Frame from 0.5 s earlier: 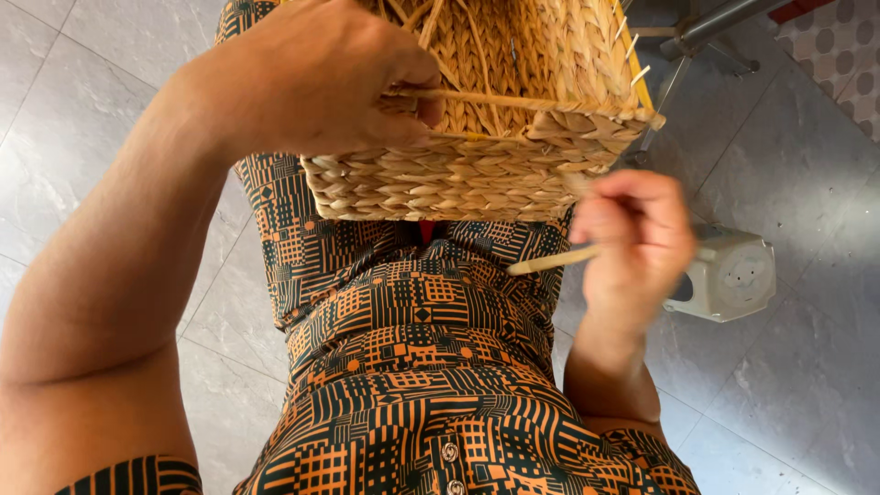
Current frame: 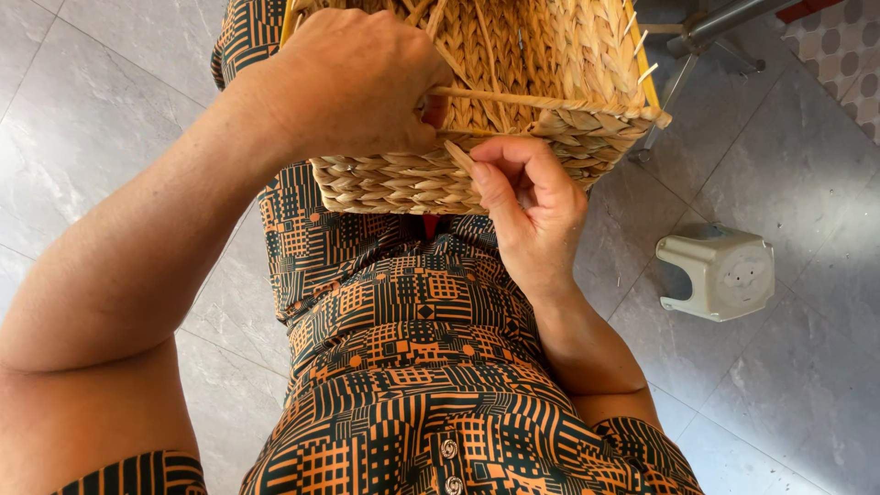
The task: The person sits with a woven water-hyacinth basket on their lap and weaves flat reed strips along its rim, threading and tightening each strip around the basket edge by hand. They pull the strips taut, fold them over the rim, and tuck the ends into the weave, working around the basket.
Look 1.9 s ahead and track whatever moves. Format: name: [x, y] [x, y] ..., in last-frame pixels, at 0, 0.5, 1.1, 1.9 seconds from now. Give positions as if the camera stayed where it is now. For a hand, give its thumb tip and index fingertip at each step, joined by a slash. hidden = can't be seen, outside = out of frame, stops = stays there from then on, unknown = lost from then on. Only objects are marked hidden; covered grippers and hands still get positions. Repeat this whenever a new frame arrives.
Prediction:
flat tan reed strip: [462, 158] [446, 153] [436, 159] [431, 140]
left hand: [426, 138]/[410, 112] [397, 119]/[396, 102] [417, 99]/[421, 119] [401, 136]/[418, 131]
right hand: [478, 168]/[482, 157] [457, 159]/[460, 151] [433, 161]/[428, 134] [440, 146]/[454, 145]

